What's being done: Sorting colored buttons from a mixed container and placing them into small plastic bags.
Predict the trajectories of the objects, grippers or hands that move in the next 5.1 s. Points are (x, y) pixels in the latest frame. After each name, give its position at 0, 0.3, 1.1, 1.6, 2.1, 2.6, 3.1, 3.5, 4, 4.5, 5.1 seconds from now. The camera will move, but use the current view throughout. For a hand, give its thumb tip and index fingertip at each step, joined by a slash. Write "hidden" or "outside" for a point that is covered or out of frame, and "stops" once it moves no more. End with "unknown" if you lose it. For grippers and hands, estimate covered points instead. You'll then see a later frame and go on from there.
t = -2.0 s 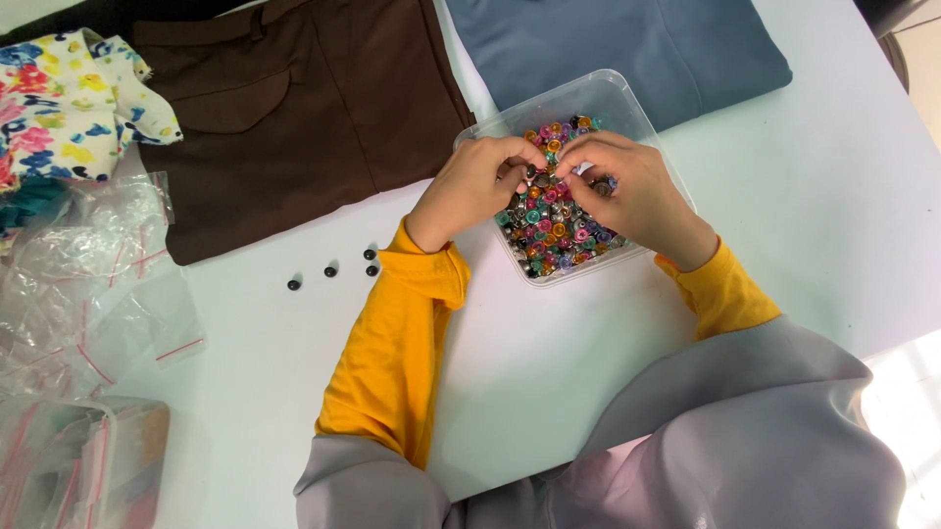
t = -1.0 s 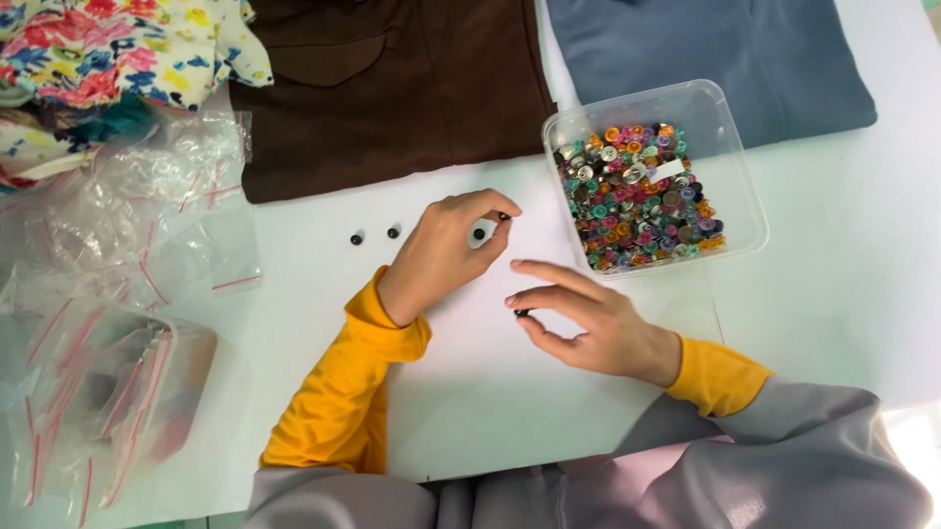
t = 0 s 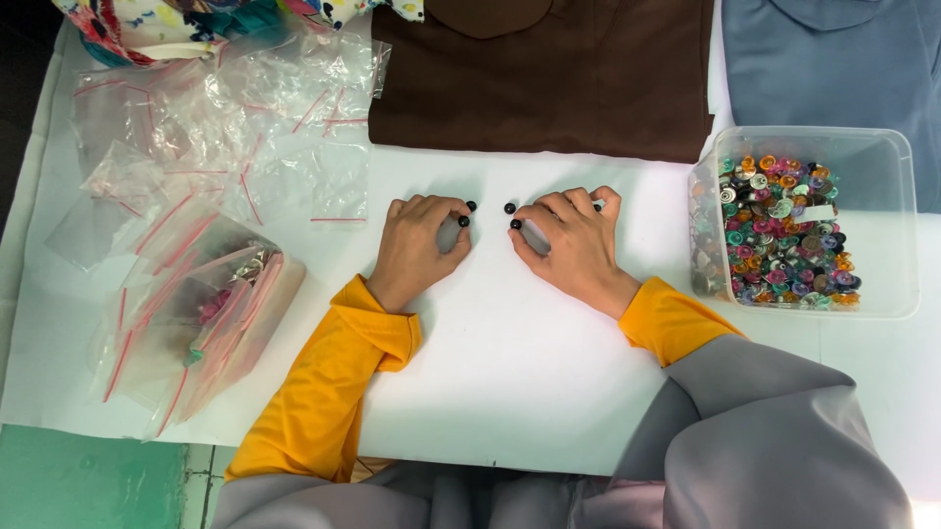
round black button: hidden hidden hidden hidden hidden hidden hidden hidden (868, 219) (860, 221) (847, 225)
left hand: (466, 228)/(468, 212) (463, 226)/(461, 209) (463, 227)/(463, 209) (459, 218)/(457, 196) (756, 277)/(768, 256) (744, 256)/(756, 219) (768, 224)/(773, 214) (765, 238)/(785, 210) (767, 239)/(750, 235) (712, 247)/(728, 229) (790, 224)/(800, 210)
right hand: (515, 225)/(519, 220) (515, 226)/(513, 221) (517, 224)/(515, 218) (586, 212)/(568, 209) (803, 226)/(796, 200) (761, 275)/(788, 223) (805, 255)/(797, 219) (823, 245)/(819, 219) (867, 229)/(850, 206) (864, 235)/(843, 216) (841, 233)/(841, 215)

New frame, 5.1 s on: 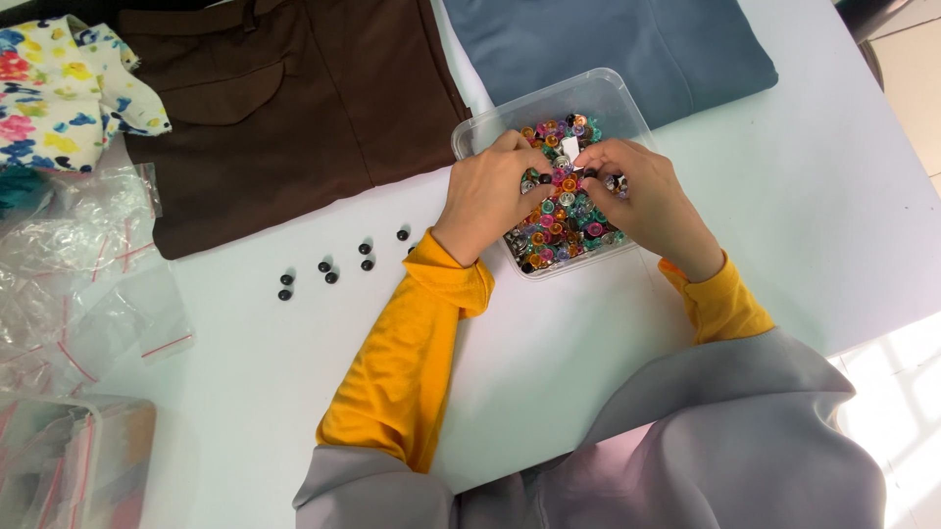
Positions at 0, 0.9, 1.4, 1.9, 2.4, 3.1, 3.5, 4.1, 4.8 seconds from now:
small clear zip bag: (148, 313) (148, 313) (148, 313) (148, 313) (142, 314) (169, 354) (234, 297) (246, 317) (249, 315)
round black button: (544, 178) (242, 318) (255, 307) (255, 304) (262, 309) stops
round black button: (590, 173) (275, 274) (265, 281) stops
left hand: (548, 190)/(549, 175) (242, 325)/(235, 313) (256, 316)/(239, 313) (254, 319)/(229, 302) (201, 344)/(185, 335) (190, 353)/(179, 356) (269, 308)/(216, 282) (282, 300)/(208, 277) (295, 312)/(223, 285)
right hand: (589, 181)/(579, 168) (264, 296)/(248, 285) (250, 289)/(248, 287) (245, 295)/(231, 290) (182, 347)/(151, 336) (195, 344)/(185, 351) (236, 287)/(225, 306) (218, 315)/(218, 316) (230, 311)/(226, 315)

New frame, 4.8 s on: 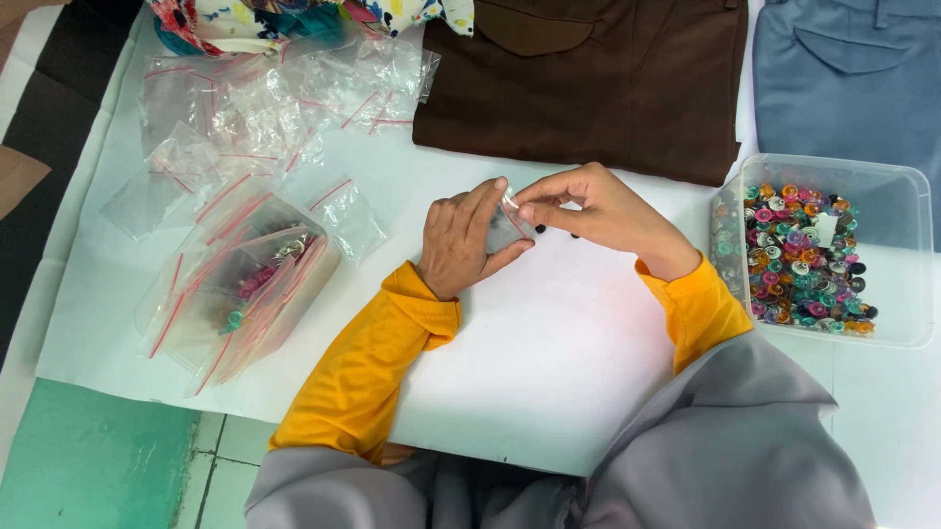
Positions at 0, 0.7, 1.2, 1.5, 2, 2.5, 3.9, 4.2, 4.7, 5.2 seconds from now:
small clear zip bag: (509, 220) (511, 217) (500, 209) (485, 205) (431, 183) (436, 199) (470, 216) (482, 245) (467, 214) (473, 205)
round black button: (540, 228) (540, 228) (540, 228) (540, 228) (540, 228) (540, 228) (540, 228) (540, 228) (540, 228) (550, 199)
round black button: (472, 203) (472, 203) (472, 203) (472, 203) (472, 203) (511, 184) hidden hidden hidden hidden
left hand: (529, 238)/(504, 185) (527, 240)/(502, 183) (515, 224)/(498, 177) (513, 221)/(492, 165) (399, 151)/(438, 131) (403, 165)/(459, 150) (445, 184)/(502, 181) (472, 215)/(516, 212) (425, 176)/(495, 170) (437, 174)/(495, 161)
right hand: (525, 209)/(507, 211) (513, 201)/(514, 214) (507, 205)/(505, 196) (499, 204)/(494, 199) (476, 227)/(464, 216) (506, 195)/(499, 175) (519, 181)/(512, 169) (495, 212)/(483, 199) (528, 183)/(514, 168) (545, 206)/(540, 202)

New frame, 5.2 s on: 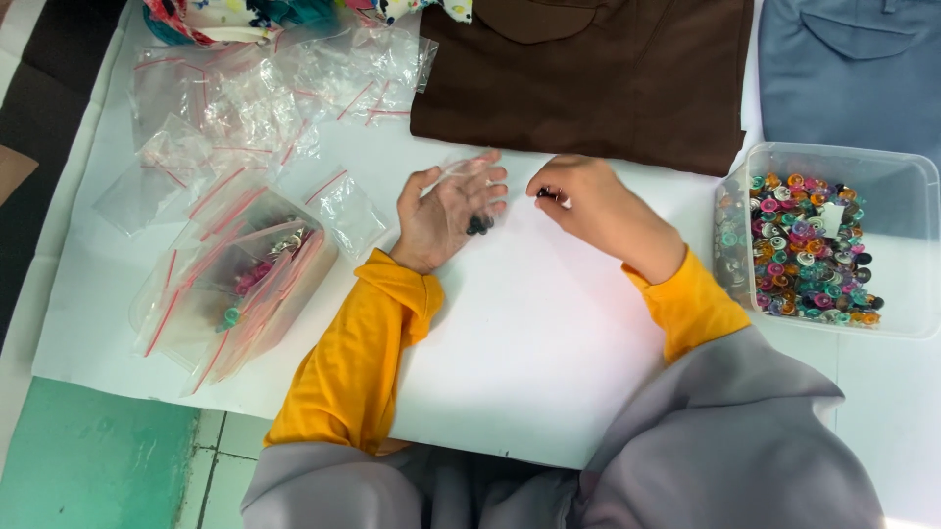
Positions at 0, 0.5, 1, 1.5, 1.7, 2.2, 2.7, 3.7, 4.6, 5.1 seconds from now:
small clear zip bag: (469, 200) (534, 208) (511, 172) (538, 210) (535, 221) (512, 172) (542, 207) (562, 146) (577, 153) (573, 163)
round black button: (578, 226) (578, 226) (575, 208) (572, 182) hidden hidden hidden hidden hidden hidden
left hand: (431, 169)/(491, 155) (526, 179)/(569, 178) (471, 141)/(542, 136) (529, 197)/(565, 193) (535, 208)/(564, 211) (479, 140)/(543, 134) (528, 190)/(574, 185) (551, 169)/(559, 148) (558, 180)/(562, 165) (554, 186)/(562, 178)
right hand: (541, 201)/(536, 197) (558, 192)/(539, 174) (583, 222)/(580, 210) (568, 192)/(564, 175) (563, 205)/(558, 207) (626, 220)/(621, 206) (587, 172)/(582, 155) (566, 164)/(574, 165) (572, 174)/(578, 166) (563, 201)/(568, 182)

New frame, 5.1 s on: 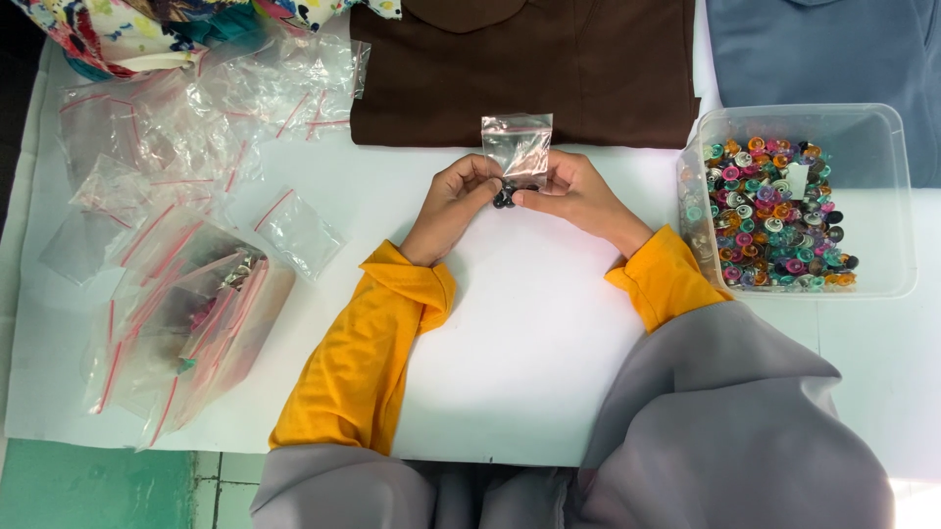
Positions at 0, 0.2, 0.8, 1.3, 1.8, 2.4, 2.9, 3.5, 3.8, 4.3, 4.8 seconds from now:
small clear zip bag: (516, 157) (515, 157) (516, 157) (518, 160) (526, 151) (512, 137) (514, 144) (510, 159) (529, 156) stops
left hand: (502, 183)/(509, 173) (505, 186)/(508, 176) (509, 188)/(510, 177) (505, 187)/(507, 173) (521, 192)/(520, 167) (512, 187)/(511, 165) (507, 192)/(510, 172) (515, 185)/(509, 173) (519, 184)/(514, 173) (503, 170)/(506, 171) (499, 168)/(504, 164)
right hand: (510, 199)/(512, 179) (512, 196)/(517, 184) (515, 187)/(511, 183) (516, 188)/(511, 178) (524, 172)/(524, 165) (519, 190)/(518, 170) (515, 194)/(519, 177) (521, 173)/(517, 167) (521, 174)/(519, 170) (524, 175)/(521, 167) (537, 164)/(526, 161)

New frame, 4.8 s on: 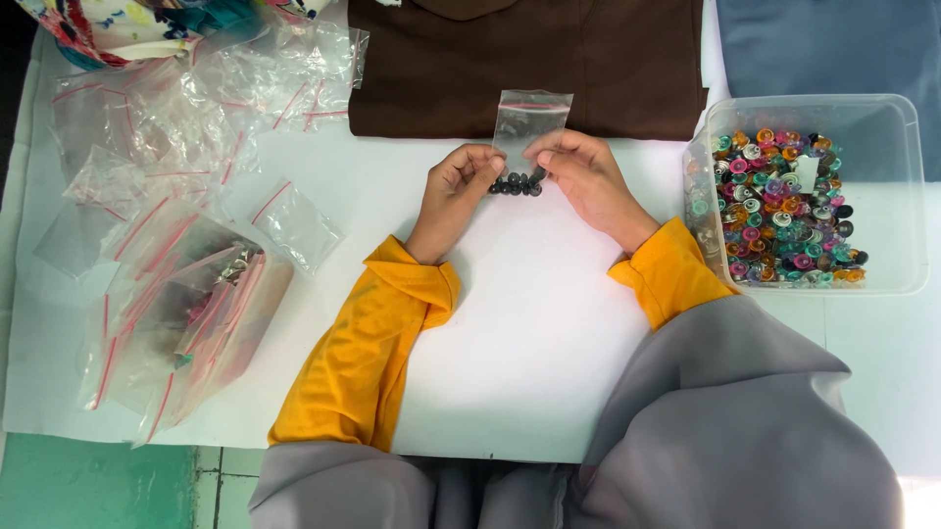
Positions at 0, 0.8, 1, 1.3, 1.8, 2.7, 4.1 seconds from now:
small clear zip bag: (526, 143) (519, 149) (521, 149) (520, 141) (523, 152) (525, 146) (512, 167)
left hand: (499, 161)/(503, 157) (521, 186)/(520, 165) (525, 187)/(521, 165) (526, 191)/(518, 162) (514, 169)/(516, 168) (507, 174)/(509, 163) (510, 197)/(515, 172)
right hand: (537, 156)/(526, 154) (528, 165)/(529, 153) (529, 163)/(531, 151) (524, 170)/(526, 158) (527, 169)/(533, 154) (524, 168)/(525, 140) (515, 193)/(513, 165)

